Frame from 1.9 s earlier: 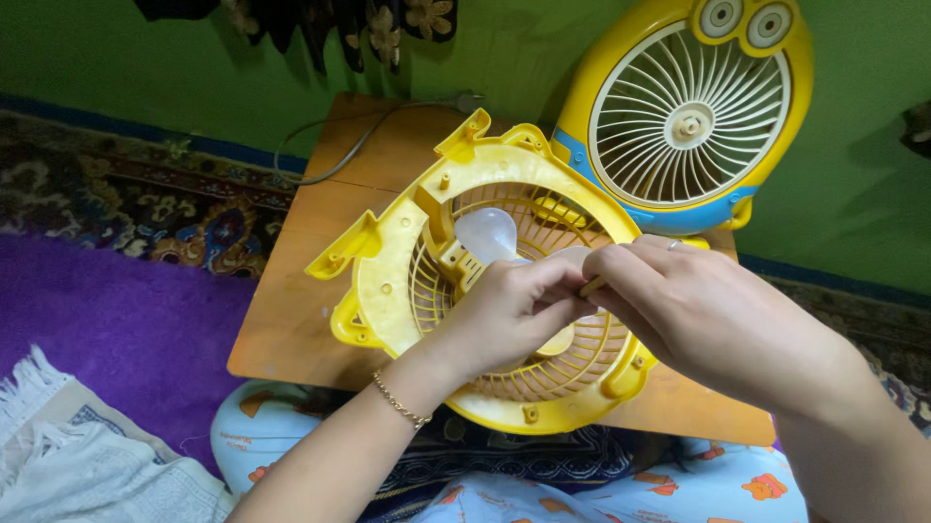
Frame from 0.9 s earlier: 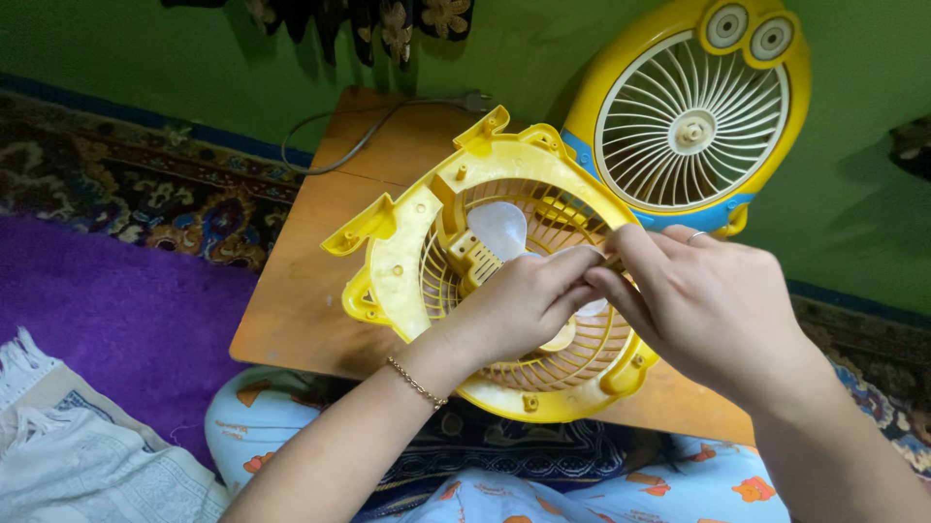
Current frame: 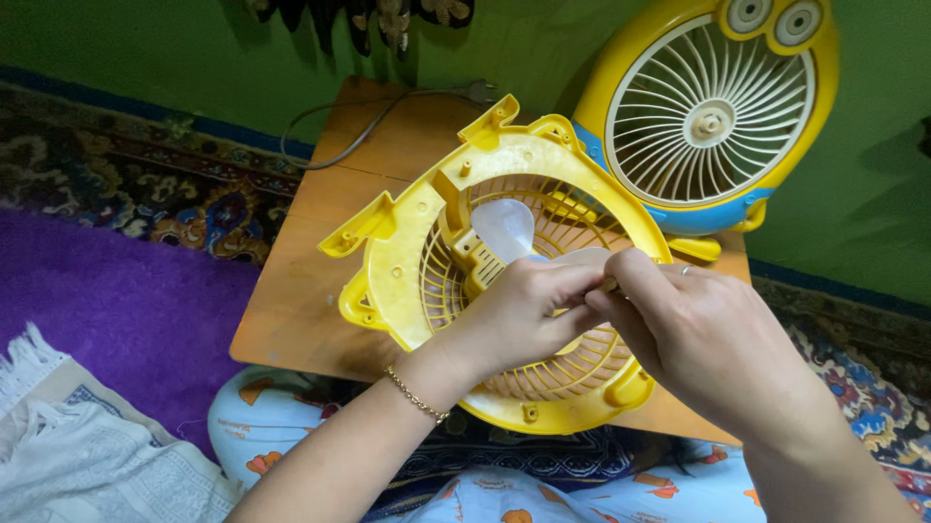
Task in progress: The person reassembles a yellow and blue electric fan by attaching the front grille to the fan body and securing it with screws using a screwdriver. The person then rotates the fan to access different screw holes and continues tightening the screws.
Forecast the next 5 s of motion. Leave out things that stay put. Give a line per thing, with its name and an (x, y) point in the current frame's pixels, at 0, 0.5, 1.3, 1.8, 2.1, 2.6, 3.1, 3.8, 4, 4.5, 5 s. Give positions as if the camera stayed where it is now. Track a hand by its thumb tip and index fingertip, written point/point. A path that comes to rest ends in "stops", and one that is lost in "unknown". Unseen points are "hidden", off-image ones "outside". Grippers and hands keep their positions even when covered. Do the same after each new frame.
left hand: (614, 312)/(611, 287) (604, 311)/(611, 294) (604, 249)/(600, 242) (627, 298)/(596, 297) (626, 293)/(596, 295) (621, 326)/(590, 313) (653, 256)/(682, 242) (629, 282)/(636, 290) (625, 298)/(629, 303) (635, 302)/(629, 309) (646, 283)/(640, 292)
right hand: (601, 301)/(634, 293) (597, 284)/(645, 284) (614, 272)/(640, 211) (624, 271)/(631, 223) (622, 270)/(631, 226) (624, 272)/(629, 229) (622, 272)/(626, 232) (626, 273)/(629, 240) stops

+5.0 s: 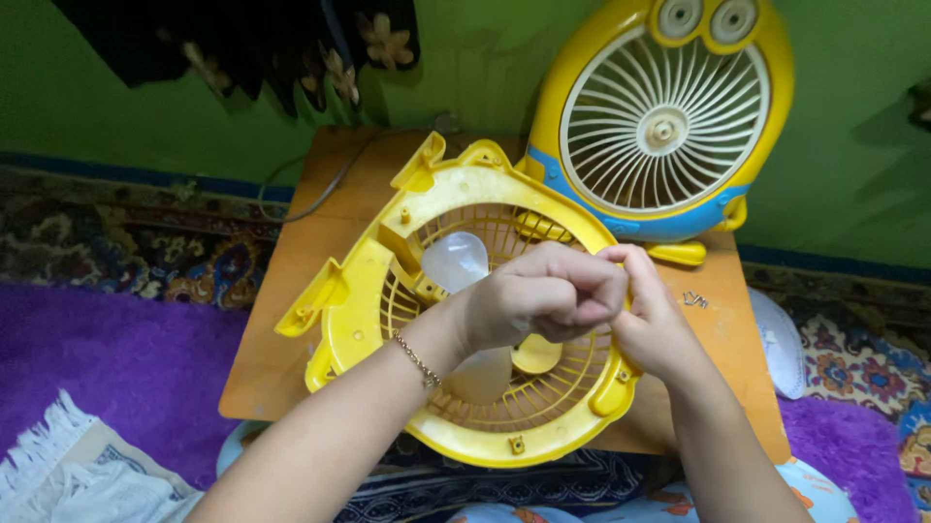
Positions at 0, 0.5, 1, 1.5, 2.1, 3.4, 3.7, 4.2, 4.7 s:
yellow fan body with blades: (473, 312) (477, 308) (475, 302) (482, 291) (497, 296) stops
yellow and blue front grille: (662, 131) (662, 131) (662, 131) (662, 131) (662, 131) (662, 131) (677, 108) outside (649, 97)
yellow-handled screwdriver: hidden hidden hidden (528, 295) (710, 244) (701, 384) stops
left hand: (576, 316)/(571, 327) (573, 304)/(582, 298) (584, 313)/(582, 311) (544, 253)/(562, 226) (790, 208)/(812, 158) (457, 278)/(465, 261) (344, 310)/(345, 296) (485, 272)/(492, 233) (378, 95)/(405, 77)
right hand: (601, 298)/(598, 257) (601, 291)/(598, 259) (609, 294)/(604, 254) (600, 280)/(601, 247) (710, 284)/(720, 230) (772, 100)/(798, 70) (769, 31)/(794, 7) outside (774, 238)/(804, 155)

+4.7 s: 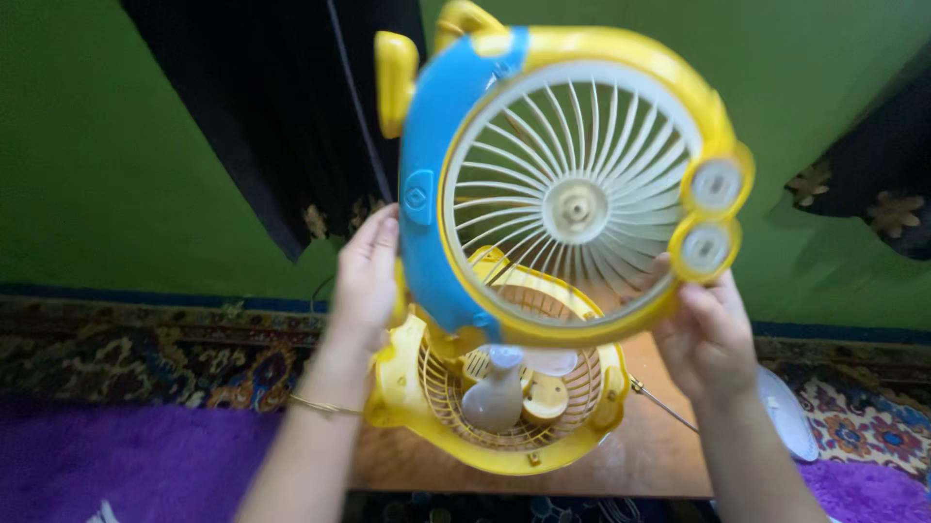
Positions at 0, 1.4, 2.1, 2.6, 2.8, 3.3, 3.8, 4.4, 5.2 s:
yellow and blue front grille: (570, 208) (491, 344) (485, 348) (486, 346) (488, 348) (487, 345) (489, 342) (487, 349) (488, 354)
left hand: (389, 221)/(408, 209) (391, 294)/(399, 310) (391, 296)/(407, 291) (389, 293)/(403, 316) (391, 294)/(407, 302) (394, 299)/(407, 289) (374, 322)/(380, 302) (369, 324)/(389, 336) (368, 328)/(392, 324)
right hand: (675, 291)/(683, 235) (619, 381)/(619, 323) (615, 379)/(613, 325) (614, 373)/(613, 321) (617, 370)/(615, 321) (618, 375)/(616, 324) (625, 370)/(615, 322) (609, 361)/(597, 324) (611, 367)/(597, 339)

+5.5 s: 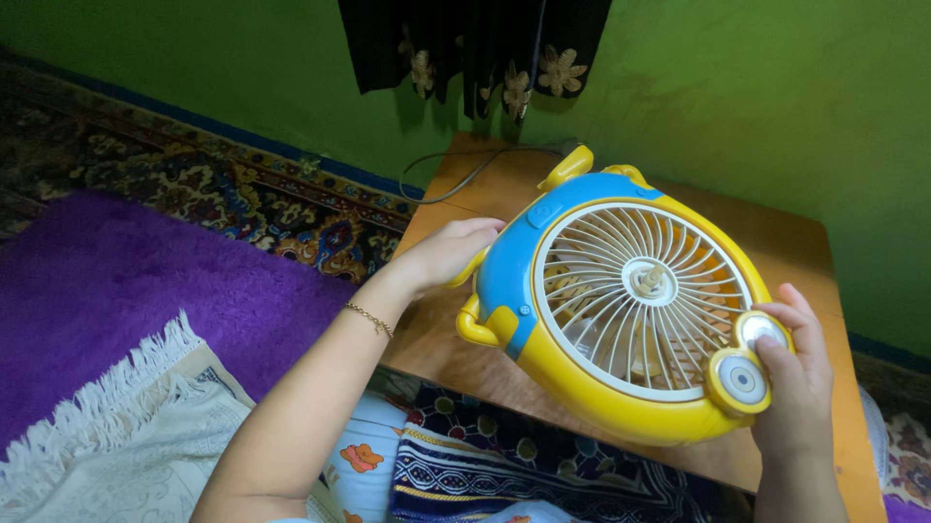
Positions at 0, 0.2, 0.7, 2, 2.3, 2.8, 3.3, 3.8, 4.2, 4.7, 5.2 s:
yellow fan body with blades: (623, 323) (627, 322) (632, 315) (627, 318) (613, 312) (611, 306) (598, 307) (604, 313) (644, 202) (602, 266) (578, 307)
yellow and blue front grille: (643, 289) (647, 287) (648, 282) (641, 287) (628, 284) (626, 284) (609, 287) (617, 314) (616, 274) (581, 347) (547, 406)
left hand: (494, 234)/(511, 232) (499, 239)/(517, 233) (490, 253)/(508, 266) (484, 276)/(507, 261) (478, 266)/(496, 254) (502, 233)/(508, 252) (554, 164)/(548, 204) (570, 190)/(547, 180) (517, 252)/(507, 185) (479, 295)/(453, 250) (453, 343)/(458, 303)
right hand: (768, 341)/(759, 307) (778, 333)/(766, 303) (779, 306)/(762, 274) (769, 305)/(763, 279) (761, 305)/(752, 282) (764, 314)/(755, 288) (748, 318)/(747, 284) (738, 321)/(727, 292) (710, 356)/(767, 269) (681, 364)/(716, 330) (677, 392)/(665, 388)

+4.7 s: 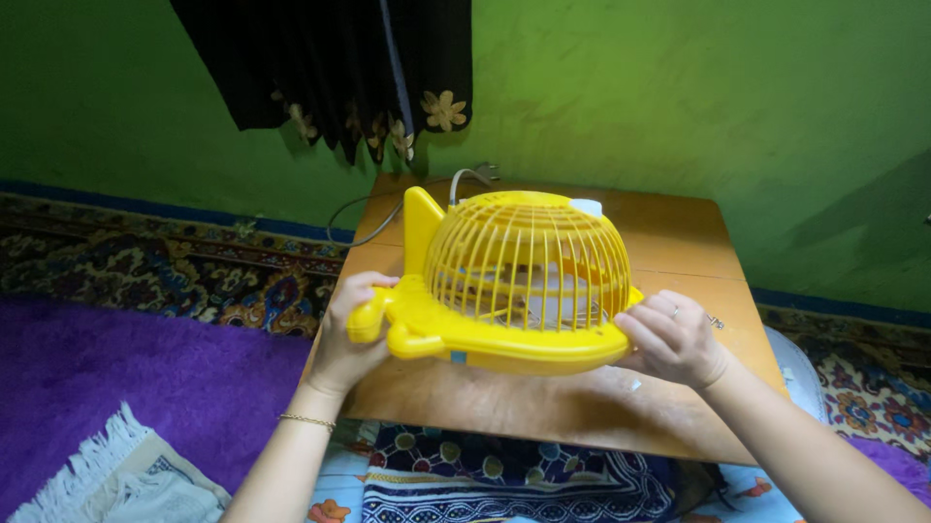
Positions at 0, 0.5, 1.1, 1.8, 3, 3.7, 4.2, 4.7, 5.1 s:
yellow fan body with blades: (516, 279) (507, 318) (507, 328) (501, 314) (506, 306) (512, 304) (512, 306) (503, 308) (502, 311)
yellow and blue front grille: (509, 357) (494, 419) (504, 430) (493, 420) (402, 292) (411, 286) (406, 287) (397, 292) (396, 295)
left hand: (410, 328)/(371, 293) (397, 378)/(392, 339) (434, 435)/(425, 349) (393, 380)/(404, 322) (588, 307)/(581, 264) stops
right hand: (603, 354)/(621, 318) (610, 378)/(596, 378) (597, 390)/(584, 388) (587, 405)/(582, 388) (746, 365)/(751, 359) (718, 326)/(715, 316) (703, 333)/(703, 326) stops

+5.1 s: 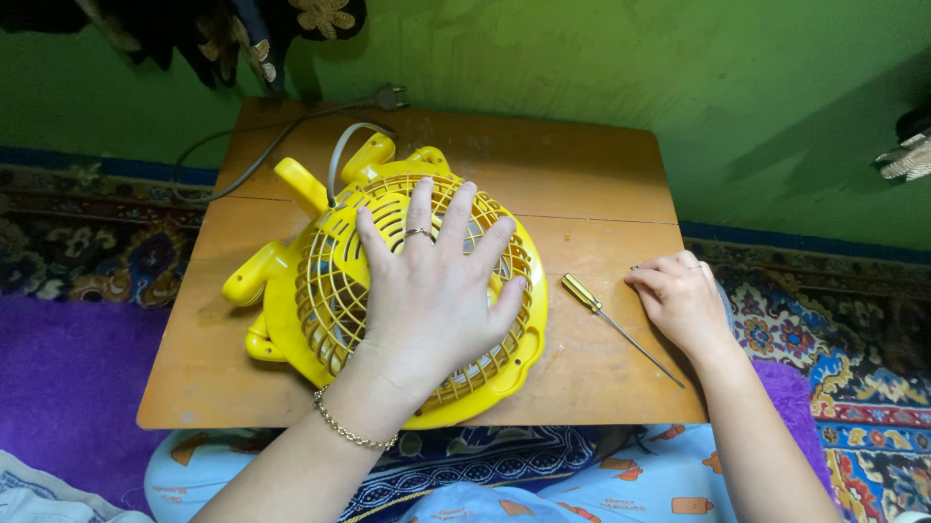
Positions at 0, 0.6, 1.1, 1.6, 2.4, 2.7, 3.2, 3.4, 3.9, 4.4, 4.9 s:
yellow fan body with blades: (404, 291) (405, 291) (400, 292) (399, 293) (375, 288) stops
yellow and blue front grille: (250, 283) (246, 285) (243, 287) (242, 288) (221, 288) (222, 286) (232, 286) stops
small metal screw: (633, 269) (557, 308) (552, 349) (549, 345) (520, 360) hidden hidden hidden hidden hidden hidden
right hand: (639, 286)/(633, 279) (571, 318)/(562, 308) (570, 350)/(571, 345) (560, 356)/(557, 343) (523, 364)/(539, 334) (525, 361)/(542, 324) (541, 356)/(565, 312) (543, 358)/(564, 312) (533, 361)/(554, 311) (540, 362)/(558, 302) (530, 349)/(558, 292)

